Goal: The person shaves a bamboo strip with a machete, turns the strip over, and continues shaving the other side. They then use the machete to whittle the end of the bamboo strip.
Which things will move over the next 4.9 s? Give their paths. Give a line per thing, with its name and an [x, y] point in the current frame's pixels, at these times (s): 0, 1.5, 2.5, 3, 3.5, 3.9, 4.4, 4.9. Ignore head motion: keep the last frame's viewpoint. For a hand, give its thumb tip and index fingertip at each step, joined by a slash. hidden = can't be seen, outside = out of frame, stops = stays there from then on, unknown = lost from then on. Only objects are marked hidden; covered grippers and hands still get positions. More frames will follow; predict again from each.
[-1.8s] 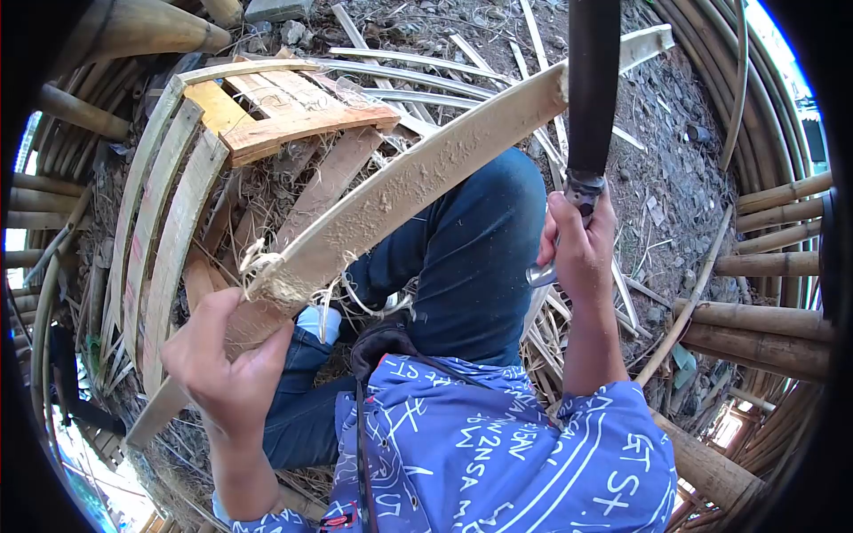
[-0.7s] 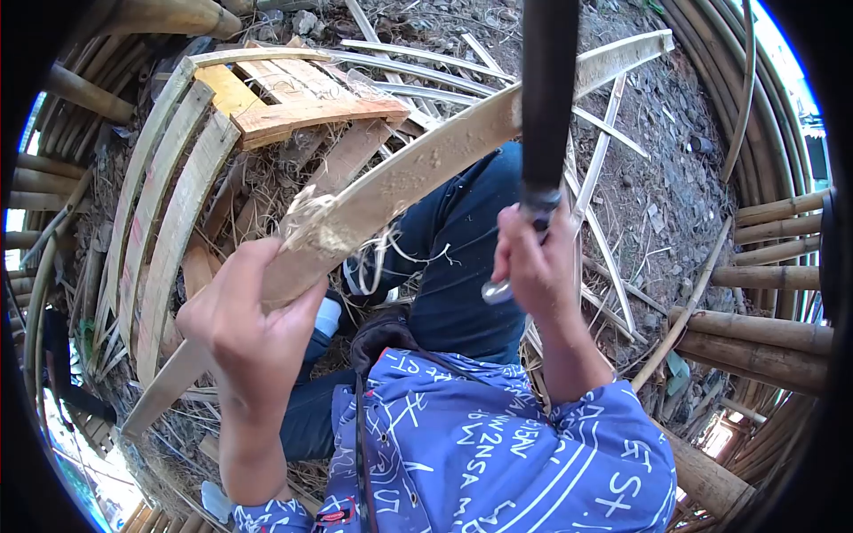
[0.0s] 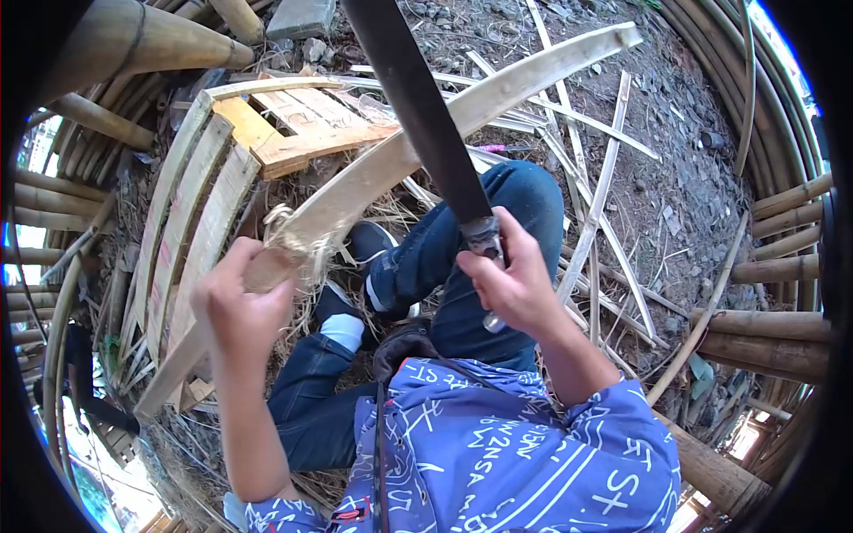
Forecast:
long split bamboo strip: [386, 163] [613, 143] [559, 140] [539, 173] [504, 190] [540, 215] [542, 227] [542, 216]
machete with dark steel blade: [433, 133] [709, 200] [589, 158] [573, 177] [564, 178] [532, 175] [505, 168] [644, 161]
left hand: [282, 268]/[260, 248] [485, 294]/[469, 225] [434, 284]/[420, 274] [445, 275]/[438, 238] [403, 330]/[388, 323] [419, 351]/[412, 340] [434, 352]/[435, 345] [415, 362]/[410, 367]
right hand: [467, 249]/[473, 231] [680, 273]/[689, 271] [478, 204]/[497, 205] [465, 235]/[486, 239] [530, 268]/[535, 266] [554, 266]/[579, 246] [588, 234]/[592, 223] [622, 226]/[625, 223]

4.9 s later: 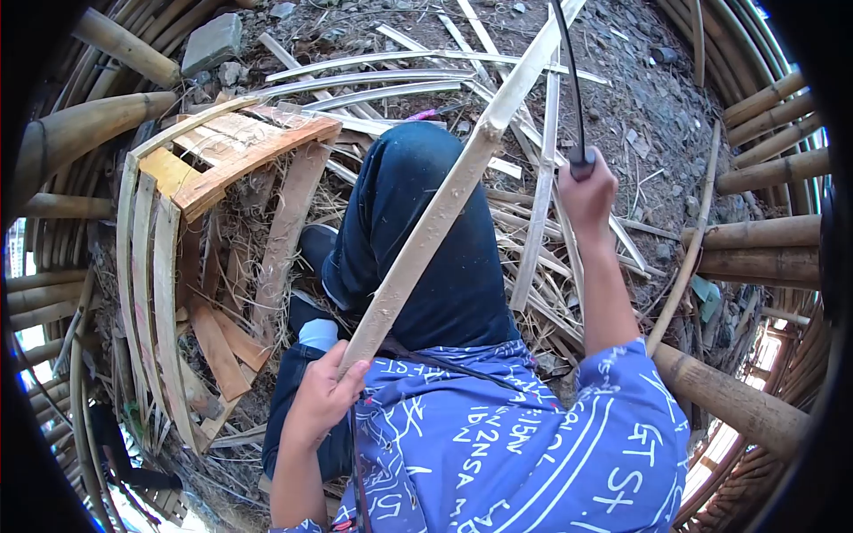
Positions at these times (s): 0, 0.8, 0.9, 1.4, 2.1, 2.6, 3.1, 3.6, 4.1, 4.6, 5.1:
long split bamboo strip: [467, 173] [432, 182] [435, 173] [439, 157] [433, 138] [419, 125] [423, 120] [423, 124] [307, 128] [420, 123] [435, 109]
machete with dark steel blade: [574, 83] [376, 107] [381, 114] [393, 83] [431, 61] [513, 29] [578, 42] [573, 22] [560, 83] [576, 40] [328, 79]
left hand: [367, 359]/[366, 365] [375, 373]/[372, 378] [373, 368]/[376, 373] [377, 371]/[376, 371] [376, 353]/[375, 358] [356, 359]/[358, 369] [355, 363]/[355, 372] [343, 359]/[343, 369] [291, 356]/[294, 365] [325, 346]/[330, 349] [334, 335]/[345, 333]
right hand: [568, 160]/[571, 156] [502, 188]/[509, 173] [505, 173]/[512, 157] [499, 149]/[509, 137] [510, 151]/[517, 149] [495, 117]/[499, 118] [509, 85]/[490, 84] [501, 64]/[503, 75] [530, 143]/[546, 149] [515, 134]/[525, 139] [449, 215]/[466, 198]

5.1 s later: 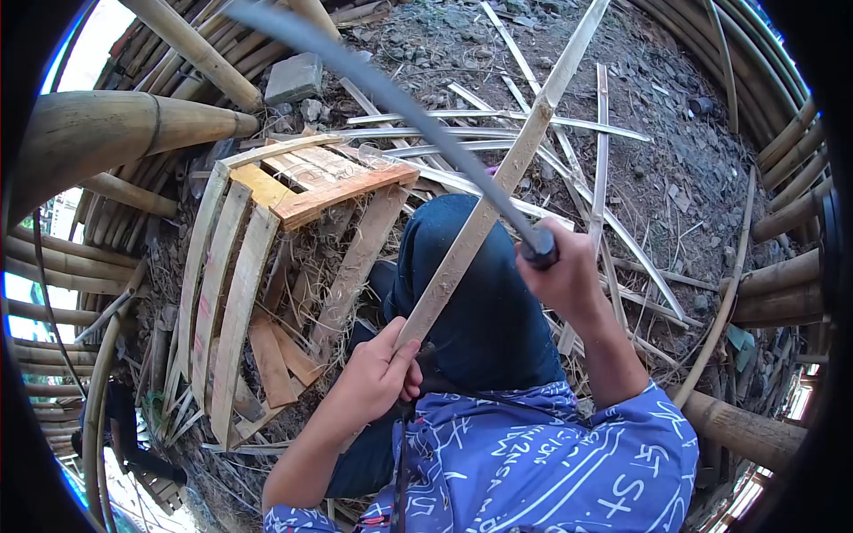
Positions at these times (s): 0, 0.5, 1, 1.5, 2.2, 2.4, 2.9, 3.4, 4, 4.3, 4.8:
long split bamboo strip: [513, 167] [530, 180] [524, 181] [516, 194] [512, 193] [496, 216] [506, 174] [451, 180] [477, 213] [482, 193] [463, 180]
machete with dark steel blade: [433, 133] [416, 181] [421, 180] [412, 226] [412, 241] [438, 145] [406, 162] [416, 106] [408, 136] [450, 103] [476, 86]
left hand: [417, 339]/[425, 340] [432, 331]/[432, 335] [428, 340]/[424, 338] [434, 334]/[439, 340] [439, 331]/[444, 339] [440, 329]/[445, 338] [441, 330]/[443, 348] [415, 312]/[418, 327] [430, 340]/[431, 356] [428, 345]/[432, 357] [409, 352]/[414, 359]
right hand: [519, 250]/[533, 237] [532, 252]/[540, 235] [542, 236]/[550, 220] [536, 258]/[541, 243] [533, 263]/[540, 244] [545, 214]/[553, 208] [525, 229]/[532, 221] [510, 171]/[519, 173] [526, 211]/[529, 203] [535, 187]/[536, 185] [527, 177]/[528, 175]

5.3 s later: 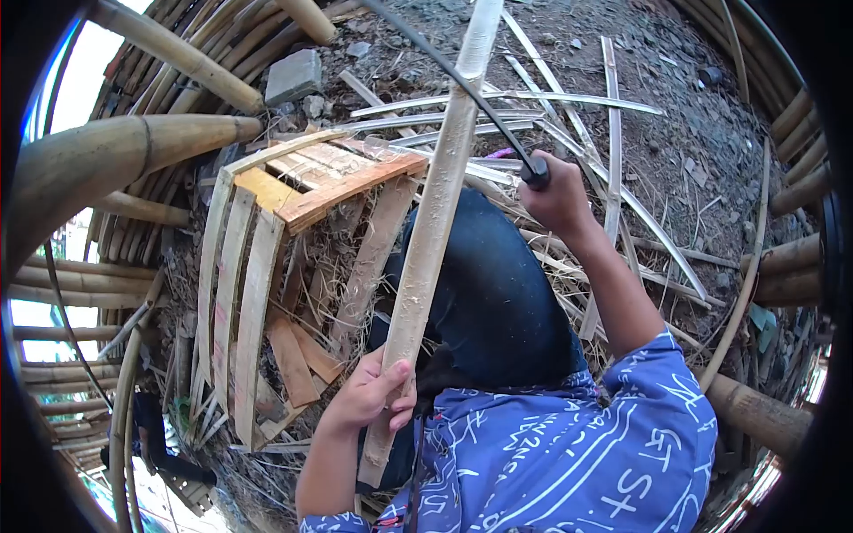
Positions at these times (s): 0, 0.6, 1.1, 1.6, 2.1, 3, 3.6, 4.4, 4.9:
long split bamboo strip: [445, 173] [448, 175] [479, 188] [472, 198] [485, 198] [465, 221] [458, 218] [447, 212] [472, 197]
machete with dark steel blade: [460, 80] [532, 83] [361, 213] [452, 91] [378, 210] [414, 153] [360, 216] [480, 84] [382, 164]
left hand: [405, 357]/[409, 364] [420, 295]/[431, 295] [442, 290]/[437, 304] [440, 302]/[431, 312] [452, 305]/[455, 315] [450, 294]/[454, 312] unknown
right hand: [524, 178]/[524, 166] [553, 211]/[563, 213] [511, 249]/[518, 234] [549, 156]/[553, 153] [518, 255]/[519, 240] [518, 241]/[521, 232] [507, 230]/[510, 221] [526, 145]/[531, 144] [502, 249]/[502, 239]

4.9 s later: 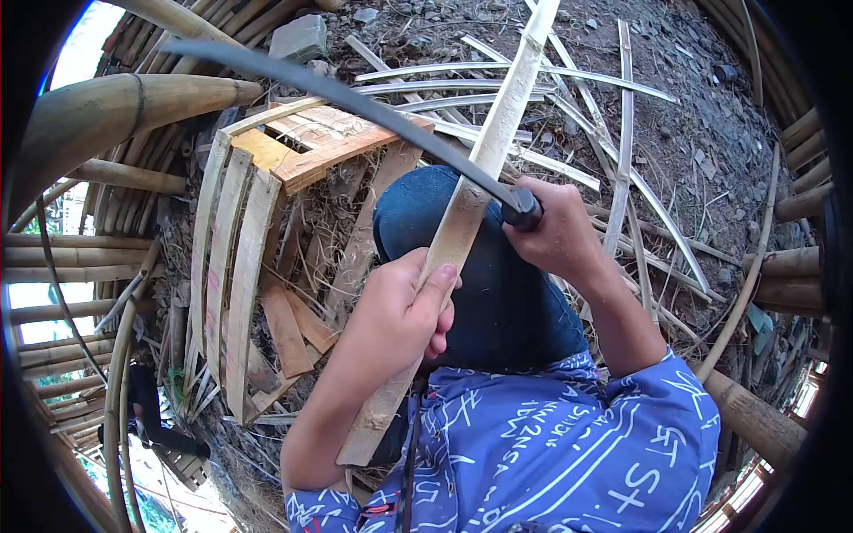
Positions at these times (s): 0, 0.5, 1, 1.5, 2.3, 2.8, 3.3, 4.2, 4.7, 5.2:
long split bamboo strip: [488, 157] [481, 154] [481, 168] [482, 176] [469, 196] [486, 179] [480, 124] [458, 132] [460, 135] [487, 141]
machete with dark steel blade: [389, 120] [359, 170] [527, 69] [537, 91] [544, 77] [556, 43] [426, 122] [390, 116] [490, 83] [364, 179]
left hand: [451, 260]/[452, 283] [453, 271]/[454, 285] [450, 267]/[456, 281] [460, 272]/[461, 279] [357, 441]/[322, 369] [399, 379]/[373, 357] [442, 283]/[407, 283] [448, 286]/[414, 287] [447, 294]/[412, 272] [442, 296]/[420, 261]
right hand: [514, 217]/[515, 207] [515, 194]/[519, 185] [538, 163]/[546, 148] [490, 191]/[506, 167] [465, 205]/[489, 178] [516, 166]/[535, 145] [520, 248]/[513, 233] [533, 181]/[534, 172] [545, 163]/[546, 157] [520, 208]/[521, 190]

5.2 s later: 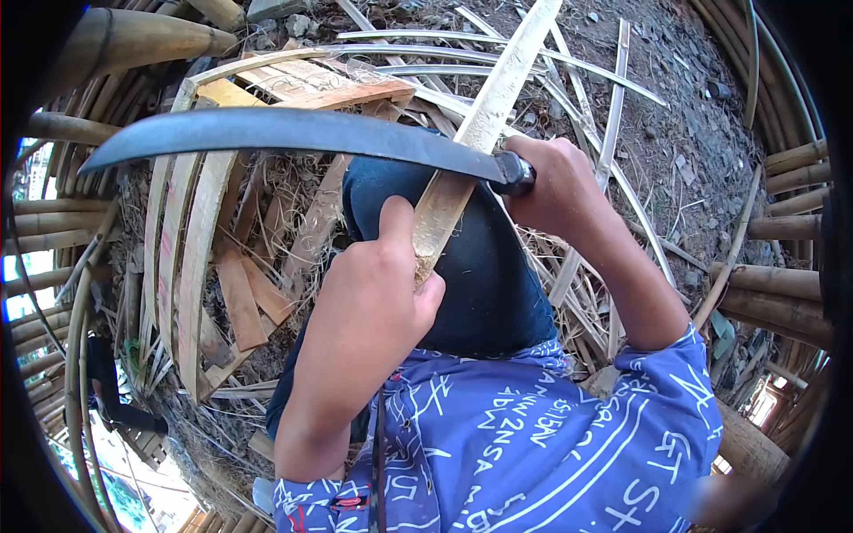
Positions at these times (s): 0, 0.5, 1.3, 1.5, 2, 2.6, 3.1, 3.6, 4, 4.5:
long split bamboo strip: [493, 104] [480, 111] [486, 98] [487, 98] [480, 105] [515, 120] [507, 107] [493, 122] stops
machete with dark steel blade: [340, 133] [527, 67] [380, 92] [382, 100] [481, 42] [552, 79] [423, 69] [378, 111] [357, 131] [543, 72]
left hand: [423, 273]/[401, 231] [411, 291]/[387, 253] [427, 279]/[409, 249] [427, 278]/[410, 250] [428, 284]/[406, 256] [443, 267]/[415, 239] [441, 278]/[409, 249] [444, 274]/[417, 239] [443, 276]/[418, 243] [440, 282]/[414, 249]
right hand: [511, 184]/[514, 165] [555, 128]/[554, 126] [546, 175]/[549, 165] [550, 166]/[546, 158] [552, 112]/[554, 111] [534, 190]/[551, 183] [540, 167]/[546, 157] [524, 215]/[528, 197] [524, 196]/[526, 178] [561, 141]/[561, 126]

